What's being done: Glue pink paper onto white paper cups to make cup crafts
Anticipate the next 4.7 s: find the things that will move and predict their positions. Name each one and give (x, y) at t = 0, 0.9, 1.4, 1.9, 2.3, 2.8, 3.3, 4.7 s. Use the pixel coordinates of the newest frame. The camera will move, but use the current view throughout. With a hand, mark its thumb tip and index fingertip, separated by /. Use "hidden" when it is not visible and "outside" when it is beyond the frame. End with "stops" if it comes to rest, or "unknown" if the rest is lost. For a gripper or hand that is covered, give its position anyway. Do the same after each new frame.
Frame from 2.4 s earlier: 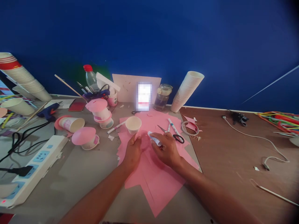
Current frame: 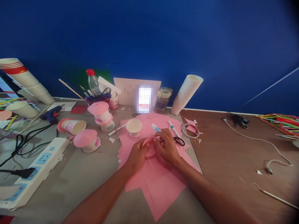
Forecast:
white glue tube: (157, 130) (161, 128) (170, 121) (171, 122) (171, 122) (171, 122) (176, 119) (172, 124)
pink paper circle: (149, 147) (152, 142) (162, 134) (163, 133) (163, 133) (163, 133) (167, 129) (161, 132)
white paper cup: (134, 128) (134, 128) (134, 128) (134, 128) (134, 129) (134, 129) (145, 134) (152, 139)
left hand: (151, 143)/(155, 137) (155, 145)/(153, 135) (138, 144)/(147, 138) (125, 133)/(121, 123) (135, 134)/(124, 122) (139, 134)/(125, 121) (140, 139)/(136, 122) (156, 147)/(147, 134)
right hand: (157, 139)/(154, 137) (162, 134)/(160, 136) (171, 129)/(170, 130) (172, 128)/(171, 129) (172, 128)/(171, 129) (172, 128)/(171, 129) (176, 126)/(175, 126) (168, 132)/(166, 131)

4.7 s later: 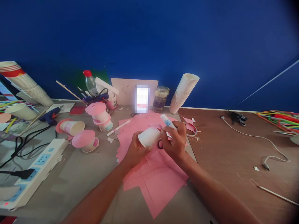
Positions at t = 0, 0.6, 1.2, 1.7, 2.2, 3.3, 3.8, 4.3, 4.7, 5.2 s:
white glue tube: (168, 123) (173, 121) (167, 128) (175, 116) (153, 125) (154, 121) (154, 120) (152, 122) stops
pink paper circle: (158, 131) (159, 129) (157, 132) (156, 136) (160, 142) (155, 133) (155, 131) (159, 134) stops
white paper cup: (149, 138) (152, 139) (149, 138) (146, 142) (151, 147) (152, 144) (152, 142) (156, 148) stops
left hand: (153, 146)/(144, 133) (155, 147)/(147, 135) (153, 146)/(146, 134) (153, 149)/(146, 133) (156, 155)/(152, 138) (155, 149)/(154, 138) (154, 147)/(154, 139) (152, 150)/(159, 147) (150, 146)/(158, 147) (150, 146)/(157, 146)
right hand: (164, 131)/(162, 130) (168, 130)/(165, 129) (162, 135)/(161, 135) (175, 133)/(168, 126) (162, 147)/(150, 133) (161, 132)/(154, 127) (160, 130)/(155, 125) (169, 122)/(155, 126) (165, 132)/(155, 127) (161, 134)/(154, 129)

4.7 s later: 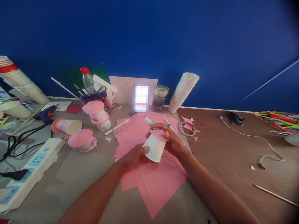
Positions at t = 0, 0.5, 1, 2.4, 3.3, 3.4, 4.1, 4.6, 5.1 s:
white glue tube: (149, 122) (149, 123) (159, 119) (156, 120) (155, 123) (155, 123) (153, 123) (152, 121) (158, 121)
pink paper circle: (159, 134) (159, 135) (160, 138) (147, 135) (145, 136) stops
white paper cup: (154, 148) (153, 148) (153, 146) (147, 143) stops
left hand: (148, 146)/(157, 146) (149, 146)/(156, 146) (153, 151)/(152, 143) (150, 145)/(144, 132) (145, 146)/(142, 134) (145, 145)/(140, 133) stops
right hand: (164, 132)/(154, 127) (161, 134)/(153, 128) (173, 124)/(159, 120) (163, 132)/(155, 122) (155, 134)/(153, 122) (154, 135)/(152, 123) (154, 138)/(152, 124) (152, 134)/(149, 124) (162, 126)/(158, 123)

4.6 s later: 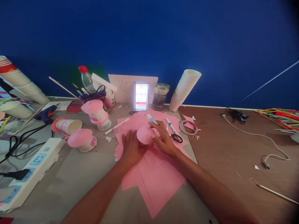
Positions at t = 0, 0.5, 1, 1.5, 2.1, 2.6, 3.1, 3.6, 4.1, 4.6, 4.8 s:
white glue tube: (152, 120) (158, 120) (161, 121) (160, 124) (163, 131) (159, 134) (158, 135) (159, 135) (165, 138) (146, 145) (145, 145)
right hand: (153, 134)/(149, 123) (162, 125)/(158, 122) (165, 125)/(164, 119) (161, 129)/(160, 123) (156, 129)/(158, 135) (152, 135)/(154, 140) (151, 137)/(153, 140) (151, 136)/(153, 140) (157, 136)/(157, 123) (143, 147)/(137, 136) (143, 145)/(136, 136)

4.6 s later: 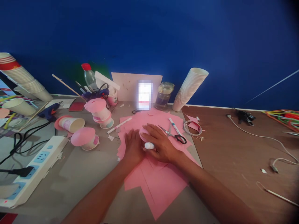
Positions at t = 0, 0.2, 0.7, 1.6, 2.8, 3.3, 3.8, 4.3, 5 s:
white glue tube: (149, 146) (148, 145) (147, 145) (147, 141) (162, 124) (162, 124) (160, 125) (165, 125) (173, 123)
left hand: (144, 143)/(143, 133) (145, 143)/(143, 133) (145, 143)/(143, 133) (143, 144)/(144, 134) (147, 144)/(144, 132) (146, 144)/(144, 132) (142, 141)/(139, 126) (148, 139)/(148, 127) (155, 135)/(156, 130)
right hand: (147, 147)/(141, 136) (146, 146)/(140, 136) (145, 145)/(139, 134) (143, 144)/(139, 134) (154, 128)/(154, 124) (155, 127)/(154, 125) (152, 128)/(151, 126) (158, 125)/(155, 125) (166, 123)/(164, 123)

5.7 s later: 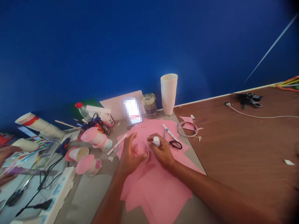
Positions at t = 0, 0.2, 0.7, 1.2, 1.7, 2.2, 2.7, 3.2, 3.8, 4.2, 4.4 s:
white glue tube: (156, 141) (151, 148) (150, 148) (152, 142) (152, 140) (152, 139) (151, 139) (151, 138) (152, 140) (148, 143) (150, 143)
pink paper circle: (140, 148) (139, 150) (139, 151) (138, 152) (139, 153) (139, 151) (132, 141) (137, 143) (131, 141) (133, 142) (135, 141)
white paper cup: (144, 154) (142, 156) (141, 158) (141, 161) (141, 160) (141, 159) (136, 149) (139, 150) (137, 148) (139, 152) (139, 151)
left hand: (146, 153)/(137, 134) (146, 154)/(141, 139) (146, 154)/(144, 143) (137, 168)/(133, 137) (140, 161)/(136, 137) (141, 161)/(139, 143) (138, 148)/(130, 137) (143, 150)/(134, 139) (138, 147)/(130, 138) (136, 151)/(134, 139) (118, 148)/(131, 137)
right hand: (150, 142)/(148, 141) (147, 150)/(143, 149) (145, 150)/(144, 150) (145, 144)/(144, 142) (144, 144)/(143, 142) (145, 145)/(144, 140) (146, 139)/(143, 142) (144, 143)/(147, 144) (144, 142)/(144, 139) (142, 148)/(137, 141) (144, 146)/(140, 140)

